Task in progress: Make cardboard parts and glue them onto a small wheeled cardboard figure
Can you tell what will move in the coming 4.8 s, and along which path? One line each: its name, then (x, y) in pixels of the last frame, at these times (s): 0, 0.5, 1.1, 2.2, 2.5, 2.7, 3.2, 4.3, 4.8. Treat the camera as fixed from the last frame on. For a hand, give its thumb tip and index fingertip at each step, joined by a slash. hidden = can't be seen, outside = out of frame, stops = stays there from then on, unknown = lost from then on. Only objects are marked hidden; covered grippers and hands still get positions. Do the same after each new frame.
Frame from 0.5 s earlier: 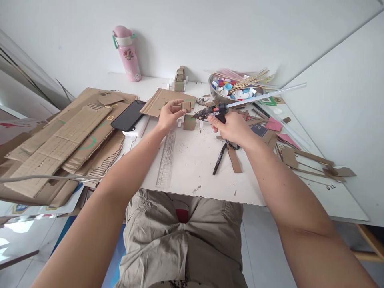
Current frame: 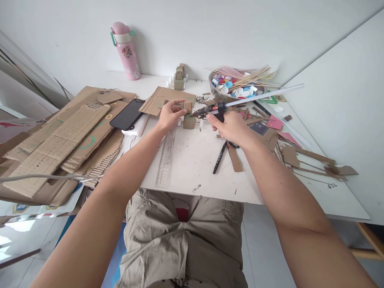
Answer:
black hot glue gun: (214, 111) (216, 111) (214, 111) (215, 118) (215, 117) (215, 117) (213, 121) (225, 114) (282, 110)
right hand: (199, 113)/(210, 127) (202, 116)/(214, 126) (200, 115)/(204, 118) (201, 122)/(201, 120) (200, 120)/(202, 126) (200, 119)/(203, 126) (200, 126)/(205, 124) (211, 118)/(215, 116) (254, 116)/(266, 118)

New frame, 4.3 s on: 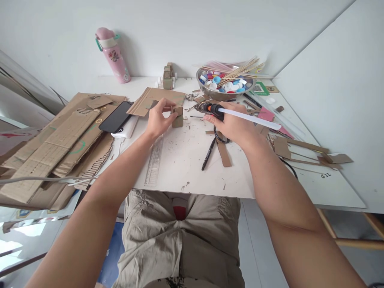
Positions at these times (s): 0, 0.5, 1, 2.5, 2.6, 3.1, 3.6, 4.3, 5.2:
black hot glue gun: (211, 110) (266, 102) (257, 138) stops
left hand: (175, 114)/(172, 107) (176, 115)/(172, 107) (175, 115)/(173, 107) (178, 124)/(177, 111) (178, 124)/(177, 111) (177, 125)/(178, 111) (177, 124)/(176, 111) (179, 124)/(175, 109) (177, 119)/(177, 101)
right hand: (198, 115)/(203, 112) (242, 110)/(254, 111) unknown

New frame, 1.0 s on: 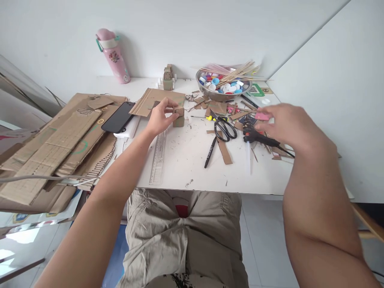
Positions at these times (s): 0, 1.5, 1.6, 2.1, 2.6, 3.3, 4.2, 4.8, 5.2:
left hand: (176, 115)/(174, 108) (179, 124)/(178, 111) (179, 124)/(178, 111) (178, 125)/(179, 111) (178, 124)/(177, 111) (180, 124)/(176, 110) (178, 119)/(178, 102) (178, 123)/(178, 100) (178, 124)/(176, 99)

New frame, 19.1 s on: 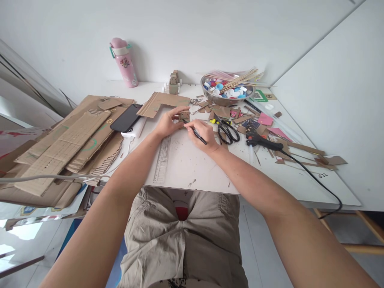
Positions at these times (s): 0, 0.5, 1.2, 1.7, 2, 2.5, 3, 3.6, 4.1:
small folded cardboard box piece: (184, 116) (184, 116) (184, 116) (184, 116) (184, 116) (183, 116) (183, 114) (181, 98) (148, 65)
wheeled cardboard figure body: (184, 125) (183, 125) (183, 125) (184, 124) (184, 124) (184, 125) (184, 123) (183, 111) (152, 76)
black pen: (196, 133) (195, 132) (197, 131) (198, 132) (201, 134) (217, 125) (216, 123) (219, 123) (216, 125)
left hand: (183, 125)/(190, 110) (184, 125)/(189, 109) (182, 125)/(189, 109) (183, 125)/(190, 109) (182, 125)/(189, 109) (181, 125)/(189, 110) (183, 127)/(188, 106) (184, 114)/(180, 101) (152, 80)/(145, 68)
right hand: (186, 127)/(182, 129) (185, 127)/(180, 128) (187, 126)/(183, 128) (188, 127)/(183, 128) (190, 126)/(185, 129) (206, 112)/(203, 112) (205, 114)/(201, 113) (210, 114)/(207, 111) (208, 119)/(202, 118)

